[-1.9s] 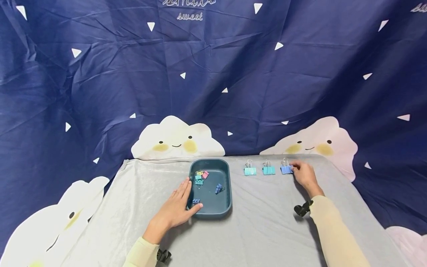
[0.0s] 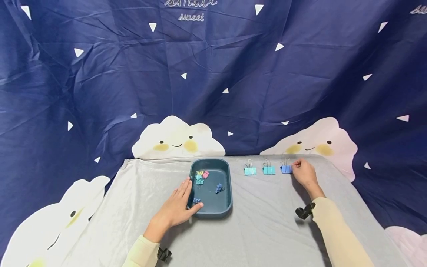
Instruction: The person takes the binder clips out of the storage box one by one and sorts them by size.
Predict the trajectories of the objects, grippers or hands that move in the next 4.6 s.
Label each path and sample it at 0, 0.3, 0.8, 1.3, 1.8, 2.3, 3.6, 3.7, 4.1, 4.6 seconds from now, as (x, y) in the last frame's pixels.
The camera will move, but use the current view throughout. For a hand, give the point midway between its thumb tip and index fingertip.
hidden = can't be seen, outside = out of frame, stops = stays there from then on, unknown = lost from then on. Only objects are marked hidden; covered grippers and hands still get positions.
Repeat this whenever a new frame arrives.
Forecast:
right hand: (298, 165) (289, 163) (270, 161) (254, 163) (236, 165) (220, 173) (223, 187) (222, 187) (221, 182) (222, 179)

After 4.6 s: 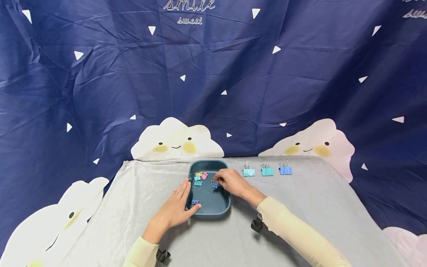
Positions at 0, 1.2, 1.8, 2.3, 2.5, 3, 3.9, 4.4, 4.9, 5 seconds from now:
medium blue binder clip: (215, 185) (224, 176) (237, 175) (247, 177) (251, 178) (253, 182) (251, 187) stops
right hand: (221, 180) (232, 173) (244, 173) (254, 175) (258, 176) (261, 180) (259, 186) stops

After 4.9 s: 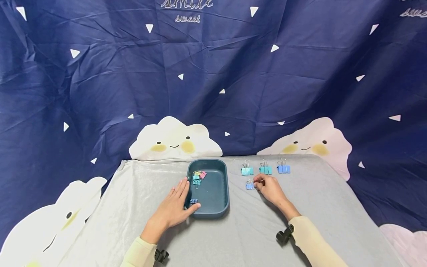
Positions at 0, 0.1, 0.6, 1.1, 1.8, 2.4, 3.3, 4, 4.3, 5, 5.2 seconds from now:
right hand: (259, 182) (259, 182) (253, 178) (233, 169) (208, 169) (201, 184) (204, 181) (206, 182) (207, 181) (208, 178) (209, 178)

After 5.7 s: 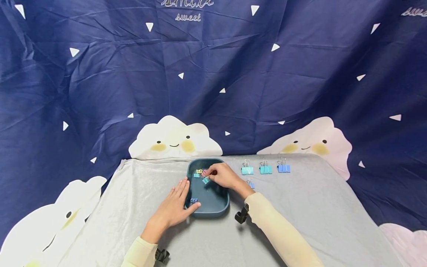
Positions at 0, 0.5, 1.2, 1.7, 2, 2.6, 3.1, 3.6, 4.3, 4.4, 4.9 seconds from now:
medium teal binder clip: (206, 180) (210, 177) (220, 174) (230, 172) (236, 172) (250, 171) (260, 173) (266, 177) (270, 185) stops
right hand: (212, 176) (217, 173) (228, 170) (238, 170) (244, 170) (259, 169) (268, 171) (275, 175) (278, 182) stops

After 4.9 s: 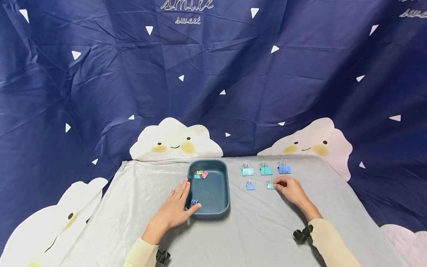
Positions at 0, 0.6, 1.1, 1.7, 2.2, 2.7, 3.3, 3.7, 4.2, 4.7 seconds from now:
right hand: (279, 185) (280, 183) (273, 175) (245, 166) (224, 165) (210, 166) (205, 174) (207, 180) (211, 180) (209, 175)

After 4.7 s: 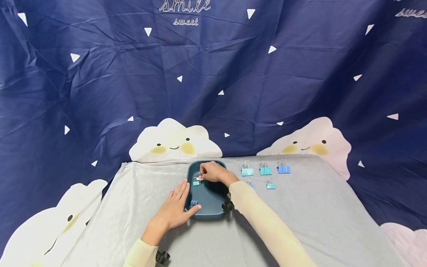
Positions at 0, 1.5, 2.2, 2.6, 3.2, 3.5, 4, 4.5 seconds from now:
pink binder clip: (201, 178) (207, 173) (217, 172) (223, 171) (237, 169) (243, 169) (255, 169) (268, 171)
right hand: (208, 176) (213, 171) (224, 169) (230, 168) (244, 167) (250, 167) (263, 168) (276, 170)

